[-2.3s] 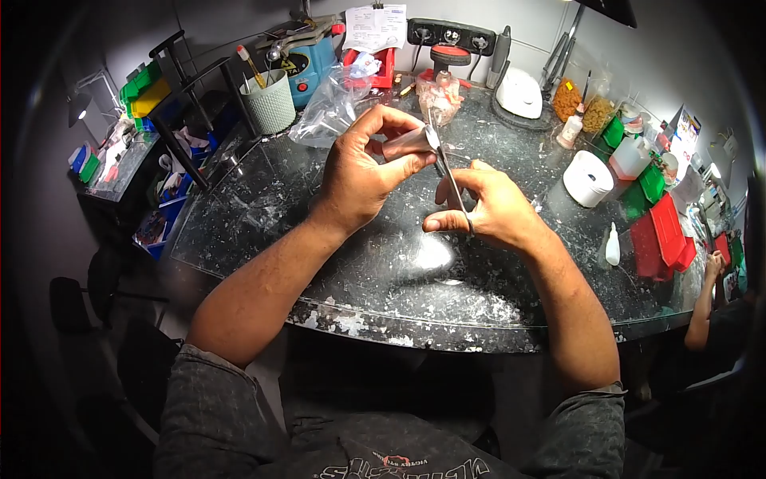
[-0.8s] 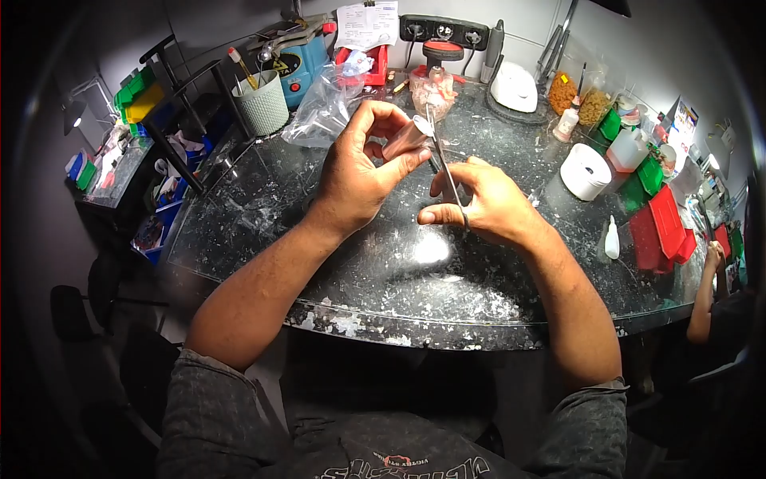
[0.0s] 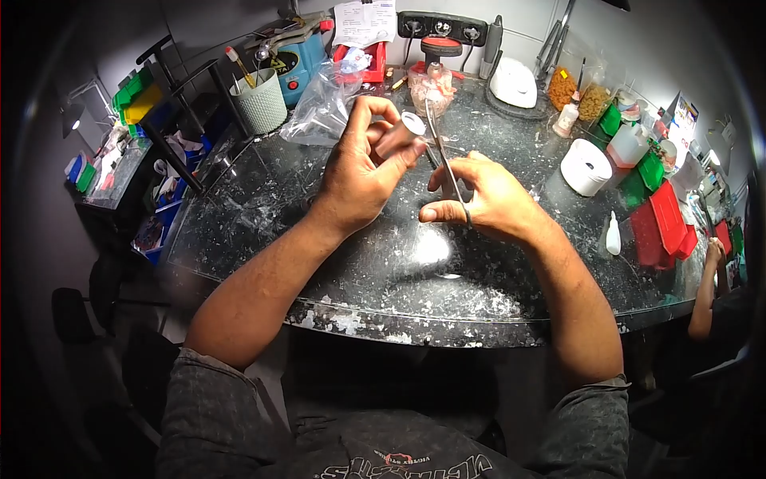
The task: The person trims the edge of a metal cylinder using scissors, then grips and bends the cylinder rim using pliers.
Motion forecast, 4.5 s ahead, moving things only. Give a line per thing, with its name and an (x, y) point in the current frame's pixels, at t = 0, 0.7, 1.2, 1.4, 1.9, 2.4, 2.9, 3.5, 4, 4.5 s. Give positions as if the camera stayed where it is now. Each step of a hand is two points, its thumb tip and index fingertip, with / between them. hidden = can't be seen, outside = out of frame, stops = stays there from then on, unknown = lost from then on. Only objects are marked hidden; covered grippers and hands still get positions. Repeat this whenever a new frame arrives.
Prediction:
silver metal cylinder: (400, 135) (412, 131) (413, 137) (412, 136) (407, 125) (415, 136) (407, 130) stops
left hand: (416, 149)/(405, 120) (423, 147)/(417, 114) (414, 155)/(420, 127) (416, 151)/(417, 124) (413, 142)/(413, 115) (415, 152)/(421, 124) (418, 150)/(417, 119) (424, 151)/(422, 121) stops
right hand: (420, 221)/(443, 189) (424, 217)/(443, 186) (424, 224)/(451, 192) (421, 222)/(458, 195) (425, 214)/(458, 196) (426, 226)/(452, 193) (424, 220)/(467, 195) (424, 221)/(449, 190) (422, 216)/(462, 192) (423, 223)/(450, 193)

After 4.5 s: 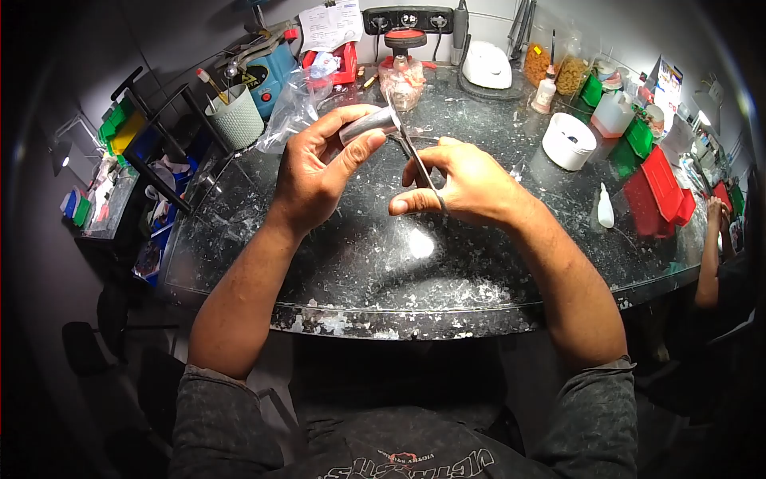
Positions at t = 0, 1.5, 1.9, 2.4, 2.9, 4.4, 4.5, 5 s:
steel scissors: (413, 151) (413, 148) (410, 154) (409, 155) (404, 149) (401, 156) (400, 155) (396, 147)
left hand: (379, 136)/(381, 115) (376, 138)/(392, 128) (371, 133)/(384, 126) (374, 137)/(385, 129) (360, 126)/(378, 127) (359, 130)/(371, 148) (355, 129)/(371, 145) (338, 117)/(371, 131)
right hand: (392, 217)/(423, 184) (390, 216)/(430, 187) (391, 221)/(412, 184) (390, 224)/(422, 189) (391, 218)/(432, 189) (385, 228)/(409, 190) (384, 227)/(410, 193) (383, 210)/(427, 193)

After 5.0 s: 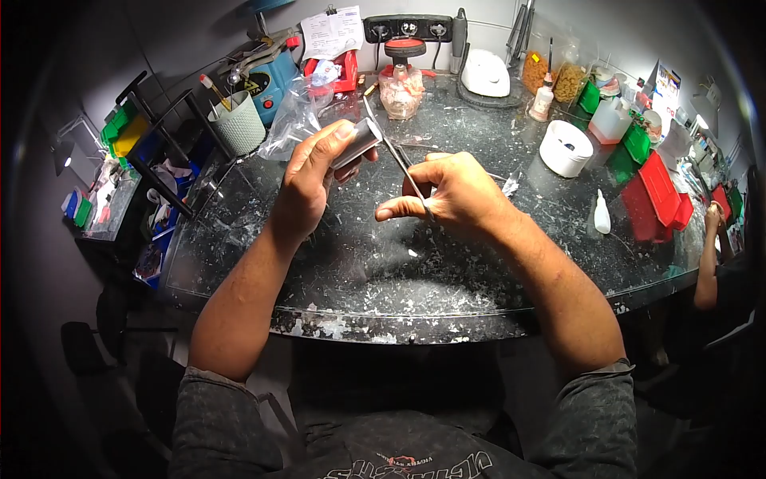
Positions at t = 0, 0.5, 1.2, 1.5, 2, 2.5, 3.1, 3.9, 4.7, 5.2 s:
silver metal cylinder: (357, 143) (359, 135) (300, 144) (300, 169) (299, 144) (296, 134) (325, 151) (331, 145) (336, 132) (349, 131)
steel scissors: (395, 156) (406, 156) (391, 160) (387, 162) (462, 131) (479, 130) (325, 165) (330, 188) stops
metal pliers: (395, 144) (395, 144) (395, 144) (395, 144) (395, 144) (395, 144) (395, 144) (445, 118) (441, 111) (408, 130)
left hand: (339, 126)/(371, 140) (333, 117)/(376, 133) (294, 100)/(296, 168) (311, 117)/(294, 191) (298, 103)/(304, 163) (284, 111)/(312, 129) (353, 132)/(351, 164) (334, 135)/(345, 145) (340, 136)/(359, 129) (368, 138)/(369, 125)
right hand: (382, 217)/(425, 201) (381, 217)/(411, 186) (381, 222)/(407, 187) (383, 225)/(406, 189) (436, 153)/(459, 122) (464, 154)/(489, 108) (394, 182)/(394, 132) (469, 103)/(463, 116) (457, 116)/(440, 118) (429, 138)/(419, 141)

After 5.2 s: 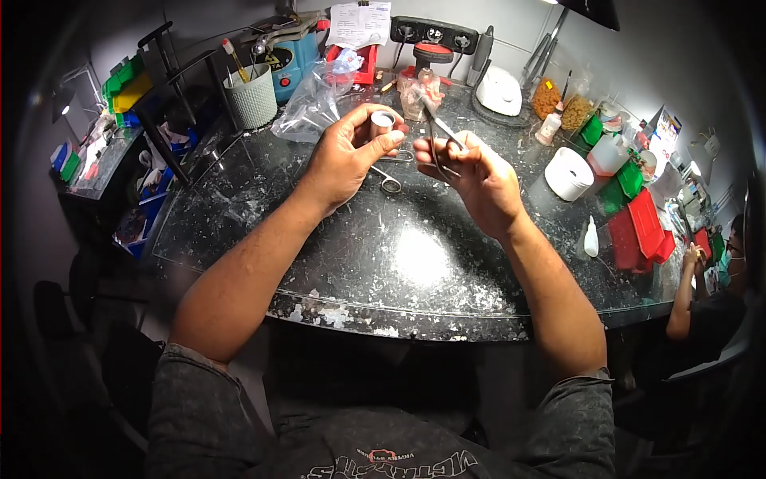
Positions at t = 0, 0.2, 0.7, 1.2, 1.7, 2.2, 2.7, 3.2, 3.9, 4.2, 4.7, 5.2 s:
silver metal cylinder: (381, 123) (380, 124) (386, 130) (381, 132) (379, 129) (383, 132) (384, 135) (382, 134) (379, 134) stops
metal pliers: (439, 133) (438, 133) (411, 170) (422, 167) stops
left hand: (398, 134)/(400, 121) (397, 138)/(397, 119) (389, 139)/(404, 124) (387, 141)/(402, 123) (386, 140)/(400, 122) (386, 143)/(401, 124) (381, 145)/(399, 127) (380, 145)/(394, 132) (386, 142)/(394, 127) (380, 139)/(389, 128) (375, 146)/(389, 130) (374, 145)/(388, 129)
right hand: (459, 144)/(448, 146) (463, 130)/(445, 149) (435, 150)/(415, 169) (443, 151)/(421, 171) (435, 149)/(424, 170) (437, 149)/(426, 172) (438, 149)/(423, 170) (435, 149)/(428, 169) (432, 150)/(427, 172) (437, 149)/(423, 171) (432, 152)/(426, 173) (431, 152)/(427, 175)

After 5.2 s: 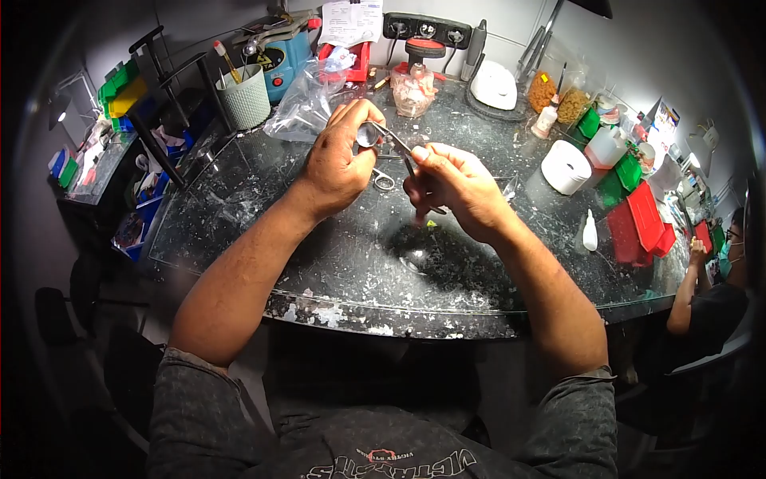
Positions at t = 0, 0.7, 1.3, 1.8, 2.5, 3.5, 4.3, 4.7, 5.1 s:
left hand: (364, 142)/(377, 125) (381, 138)/(383, 124) (379, 143)/(378, 120) (377, 143)/(376, 126) (365, 143)/(372, 131) (384, 129)/(377, 118) (373, 142)/(374, 122) (375, 143)/(375, 127) (382, 131)/(374, 117)

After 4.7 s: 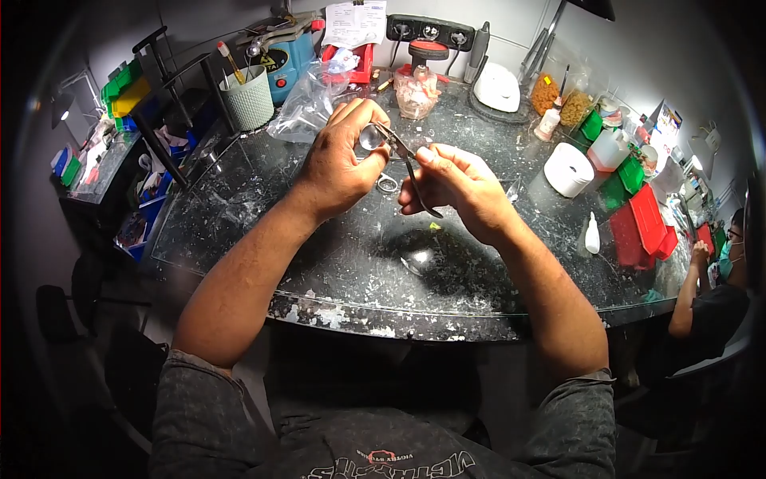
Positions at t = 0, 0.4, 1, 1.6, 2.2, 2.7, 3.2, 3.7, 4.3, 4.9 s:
left hand: (378, 145)/(378, 129) (385, 133)/(378, 119) (376, 134)/(374, 123) (376, 137)/(373, 130) (377, 139)/(373, 128) (377, 141)/(372, 128) (377, 144)/(373, 129) (376, 145)/(370, 128) (377, 145)/(361, 135) (379, 145)/(363, 140)

